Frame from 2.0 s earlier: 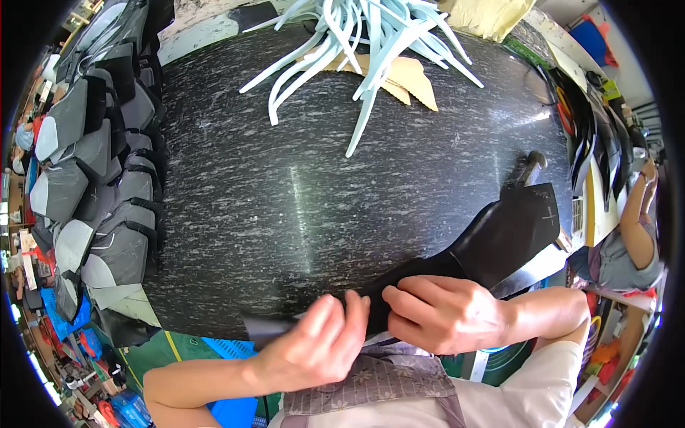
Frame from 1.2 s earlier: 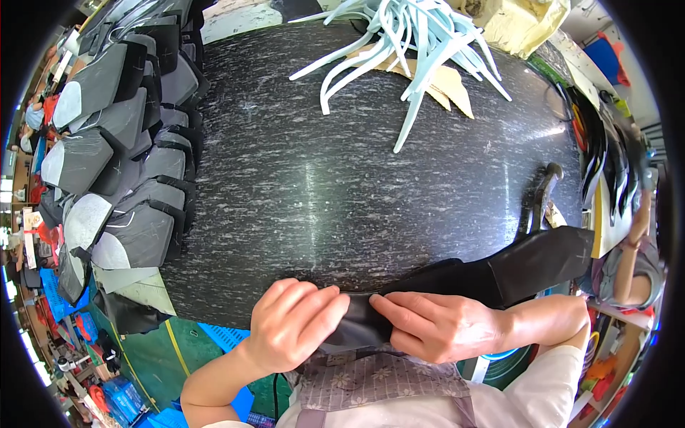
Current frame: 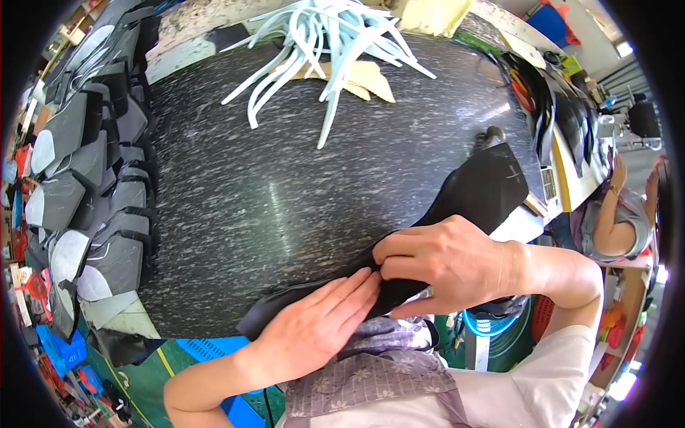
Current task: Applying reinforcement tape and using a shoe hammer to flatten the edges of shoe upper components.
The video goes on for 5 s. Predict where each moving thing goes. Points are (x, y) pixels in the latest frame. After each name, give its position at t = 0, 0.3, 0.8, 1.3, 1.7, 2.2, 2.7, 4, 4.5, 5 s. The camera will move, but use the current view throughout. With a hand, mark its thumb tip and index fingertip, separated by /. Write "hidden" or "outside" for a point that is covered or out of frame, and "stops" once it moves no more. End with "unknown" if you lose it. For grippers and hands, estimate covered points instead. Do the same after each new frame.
black leather shoe upper: (405, 255) (400, 246) (456, 211) (531, 73) (543, 104) stops
gray shoe upper with pale patch: hidden hidden hidden (58, 143) (58, 143) (58, 143) (70, 126) hidden (328, 288) (337, 308)
shoe hammer with wooden handle: (521, 195) (521, 195) (521, 195) (521, 195) (521, 195) (521, 195) (521, 195) (521, 195) (522, 185) (477, 272)
left hand: (346, 326)/(367, 291) (352, 322)/(378, 289) (310, 241)/(319, 165) (108, 270)/(104, 258) (76, 209)/(60, 160) (110, 204)/(89, 166) (89, 129)/(78, 105) unknown
right hand: (404, 300)/(396, 277) (419, 293)/(405, 281) (504, 234)/(524, 228) (543, 82)/(552, 65) (147, 162)/(92, 138) (94, 149)/(67, 104) (85, 97)/(83, 91) (156, 165)/(117, 130) (493, 192)/(497, 156) (433, 289)/(418, 260)

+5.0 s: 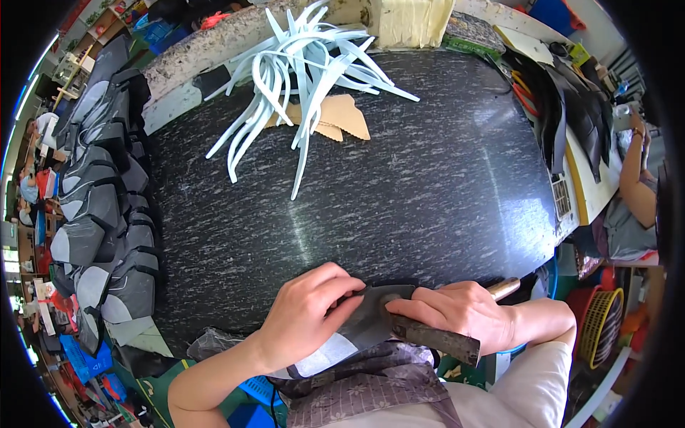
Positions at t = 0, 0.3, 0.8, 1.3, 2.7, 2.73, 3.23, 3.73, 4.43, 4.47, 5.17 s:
gray shoe upper with pale patch: (316, 345) (319, 341) (317, 342) (319, 343) (348, 328) (349, 327) (345, 332) (338, 337) (320, 351) (318, 351) (323, 342)
shoe hammer with wooden handle: (449, 321) (463, 306) (439, 306) (425, 305) (430, 303) (427, 304) (410, 316) (396, 317) (354, 347) (357, 346) (352, 302)
left hand: (354, 304)/(361, 285) (351, 312)/(359, 296) (340, 319)/(350, 298) (330, 329)/(338, 312) (345, 319)/(348, 302) (340, 318)/(343, 302) (329, 332)/(335, 315) (320, 335)/(317, 316) (297, 345)/(291, 330) (294, 346)/(287, 330) (282, 340)/(286, 325)
right hand: (411, 331)/(394, 303) (420, 323)/(406, 282) (405, 318)/(385, 282) (394, 312)/(375, 286) (396, 308)/(391, 292) (396, 310)/(389, 292) (378, 320)/(376, 307) (350, 325)/(357, 315) (331, 341)/(316, 325) (334, 343)/(311, 323) (316, 308)/(321, 287)

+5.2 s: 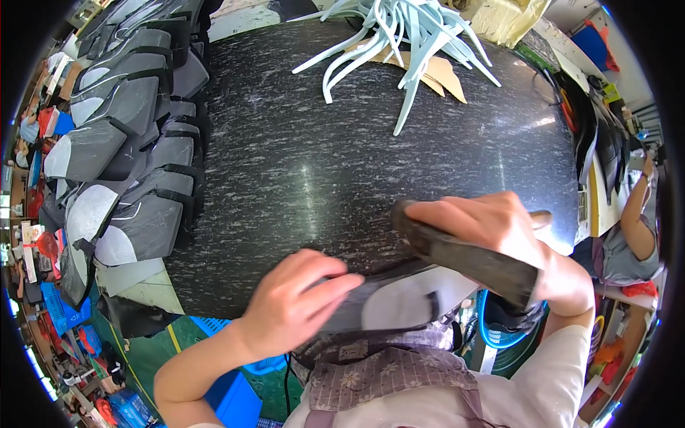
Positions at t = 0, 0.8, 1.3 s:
gray shoe upper with pale patch: (401, 300) (420, 293) (417, 291)
shoe hammer with wooden handle: (476, 246) (458, 276) (446, 275)
right hand: (420, 255)/(433, 231) (417, 272)/(421, 261) (404, 285)/(410, 270)

